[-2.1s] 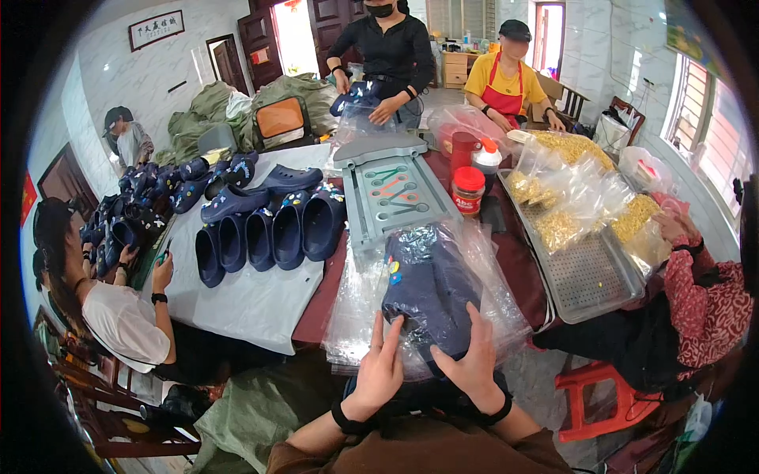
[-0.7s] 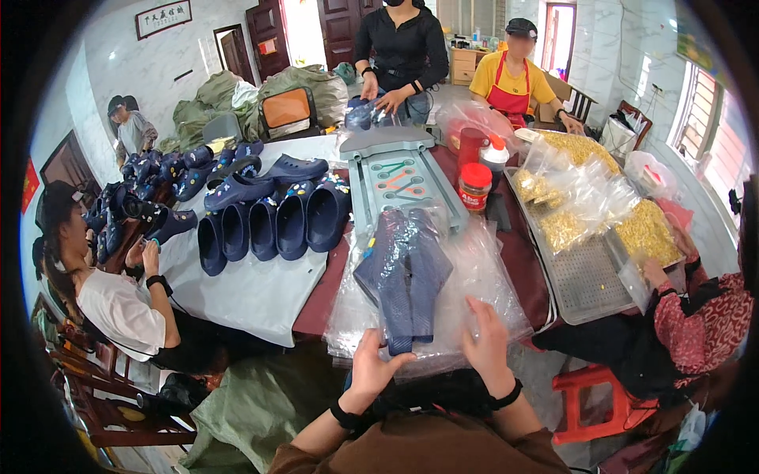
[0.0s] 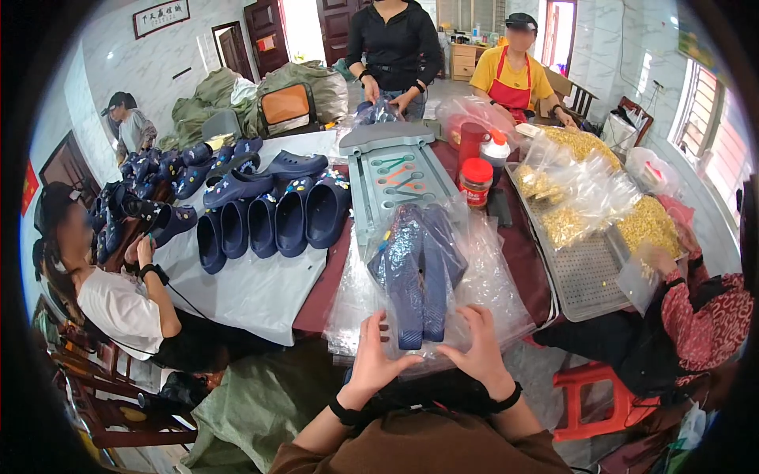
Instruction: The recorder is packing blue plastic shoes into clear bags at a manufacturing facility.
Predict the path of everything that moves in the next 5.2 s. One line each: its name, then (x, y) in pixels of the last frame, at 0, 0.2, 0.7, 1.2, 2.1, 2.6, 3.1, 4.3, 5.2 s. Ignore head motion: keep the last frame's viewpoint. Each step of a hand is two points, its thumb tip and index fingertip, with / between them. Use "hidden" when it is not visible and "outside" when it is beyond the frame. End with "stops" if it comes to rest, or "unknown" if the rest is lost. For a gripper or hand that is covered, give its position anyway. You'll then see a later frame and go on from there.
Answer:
bagged pair of navy clogs: (420, 275) (419, 274) (422, 272) (420, 273) (417, 268) (419, 268) (412, 271) outside (232, 459)
left hand: (420, 356)/(389, 319) (418, 355)/(383, 301) (420, 351)/(400, 311) (396, 351)/(387, 317) (446, 355)/(391, 289) (436, 341)/(383, 285) (406, 335)/(364, 283) outside/(214, 467) (258, 447)/(247, 435)
right hand: (443, 343)/(463, 305) (438, 345)/(458, 303) (440, 340)/(446, 331) (446, 343)/(465, 325) (444, 339)/(450, 295) (425, 371)/(442, 310) (459, 315)/(462, 301) stops

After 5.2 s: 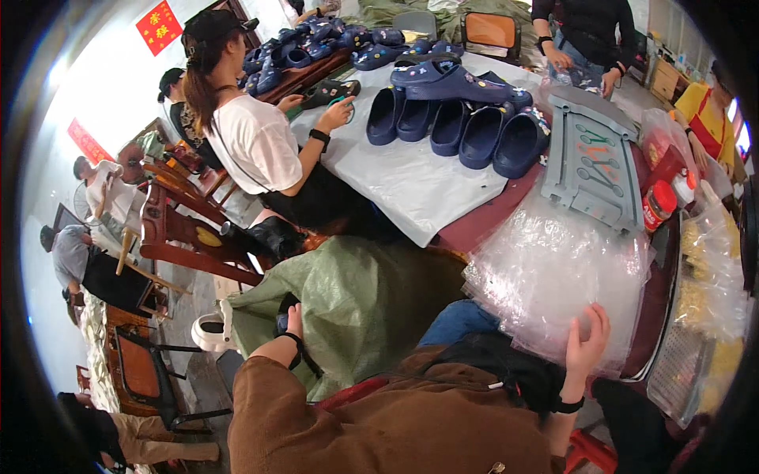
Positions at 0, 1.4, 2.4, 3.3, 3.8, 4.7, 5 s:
navy clog with charms: (482, 136) (482, 136) (485, 138) (568, 226) (560, 249) (567, 242) (568, 253)
navy clog with charms: (521, 143) (521, 143) (523, 153) (604, 266) (606, 283) (614, 285) (603, 277)
left hand: (318, 318)/(316, 303) (391, 232)/(387, 199) (499, 166)/(491, 161) (558, 282)/(549, 278) (519, 326)/(540, 295) (528, 308)/(522, 296) (542, 334)/(539, 326)
right hand: (577, 323)/(589, 311) (570, 324)/(585, 313) (567, 327)/(580, 317) (577, 315)/(604, 299) (567, 333)/(597, 314) (571, 344)/(585, 337) (566, 343)/(579, 333)

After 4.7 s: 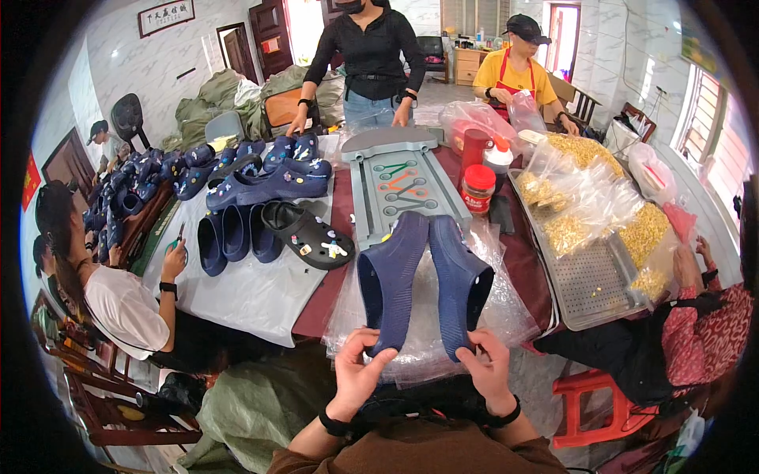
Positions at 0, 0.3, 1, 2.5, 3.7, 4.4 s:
navy clog with charms: (391, 282) (402, 288) (414, 284) (503, 290) (486, 296) (452, 352)
navy clog with charms: (460, 284) (447, 284) (457, 277) hidden hidden (478, 324)
clear plastic bag: hidden hidden hidden (408, 301) (396, 276) (412, 261)
left hand: (394, 352)/(381, 346) (426, 360)/(420, 356) (440, 373)/(435, 352) (432, 337)/(445, 313) (390, 307)/(405, 296) (409, 296)/(401, 266)
right hand: (455, 353)/(463, 339) (452, 354)/(457, 339) (425, 346)/(475, 288) (534, 344)/(544, 307) (521, 359)/(533, 308) (526, 396)/(515, 336)

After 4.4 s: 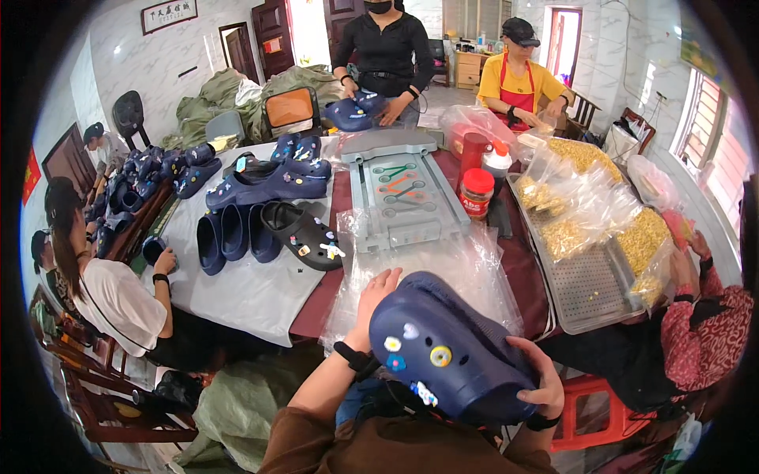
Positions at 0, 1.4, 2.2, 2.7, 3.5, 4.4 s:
navy clog with charms: (448, 353) (460, 331) (451, 318) (429, 300) (427, 306) (392, 302)
navy clog with charms: (474, 326) (493, 308) (487, 301) (474, 296) (463, 302) (425, 290)
clear plastic bag: (409, 263) (383, 234) (407, 239) (414, 252) (403, 257) (399, 291)
left hand: (406, 298)/(399, 268) (391, 301)/(401, 276) (424, 321)/(443, 289) (450, 345)/(471, 309) (400, 315)/(392, 284) (404, 357)/(380, 323)
right hand: (522, 398)/(512, 339) (503, 379)/(522, 326) (486, 370)/(512, 320) (473, 368)/(501, 321) (462, 369)/(489, 322) (417, 352)/(453, 304)

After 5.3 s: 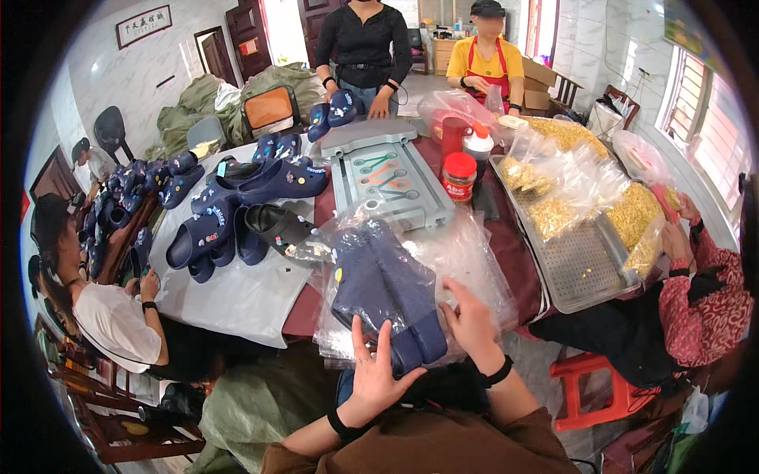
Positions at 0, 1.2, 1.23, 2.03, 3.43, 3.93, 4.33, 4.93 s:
navy clog with charms: (370, 296) (352, 288) (352, 285) (353, 284) (383, 285) (381, 279) (378, 280) (375, 276)
navy clog with charms: (406, 290) (387, 284) (388, 281) (391, 276) (417, 276) stops
clear plastic bag: (379, 284) (368, 286) (368, 283) (369, 282) (399, 280) (398, 274) stops
left hand: (420, 372)/(383, 321) (389, 359)/(332, 316) (390, 358)/(327, 316) (354, 350)/(337, 314) (347, 337)/(361, 308) (371, 351)/(371, 322) (392, 354)/(339, 290) (407, 352)/(377, 306)
right hand: (445, 304)/(448, 282) (415, 367)/(425, 315) (414, 362)/(425, 315) (405, 354)/(423, 305) (406, 354)/(437, 304) (409, 352)/(435, 297) (426, 352)/(451, 294) (422, 351)/(432, 308)

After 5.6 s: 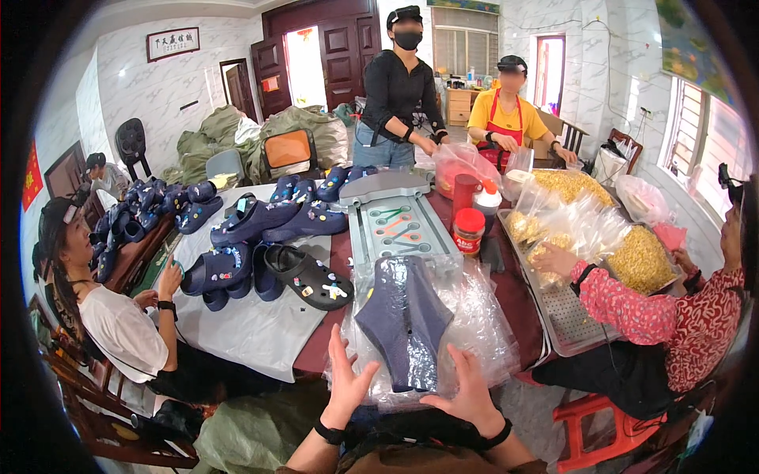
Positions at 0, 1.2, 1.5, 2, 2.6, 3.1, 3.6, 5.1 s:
navy clog with charms: (387, 322) (384, 321) (382, 322) (383, 325) (353, 328) (174, 443) outside hidden
navy clog with charms: (426, 322) (418, 320) (418, 318) (413, 316) (376, 343) (193, 456) outside hidden
clear plastic bag: (407, 322) (402, 320) (400, 317) (397, 318) (365, 324) (183, 436) outside hidden
left hand: (382, 368)/(335, 328) (409, 380)/(377, 347) (428, 403)/(373, 347) (408, 387)/(367, 346) (338, 377)/(321, 341) outside/(143, 444) outside (229, 427)/(231, 423)
right hand: (423, 399)/(450, 345) (409, 401)/(427, 352) (412, 416)/(421, 357) (398, 426)/(399, 370) (451, 367)/(454, 346) (450, 364)/(453, 345) (448, 363)/(450, 346) (442, 369)/(447, 352)

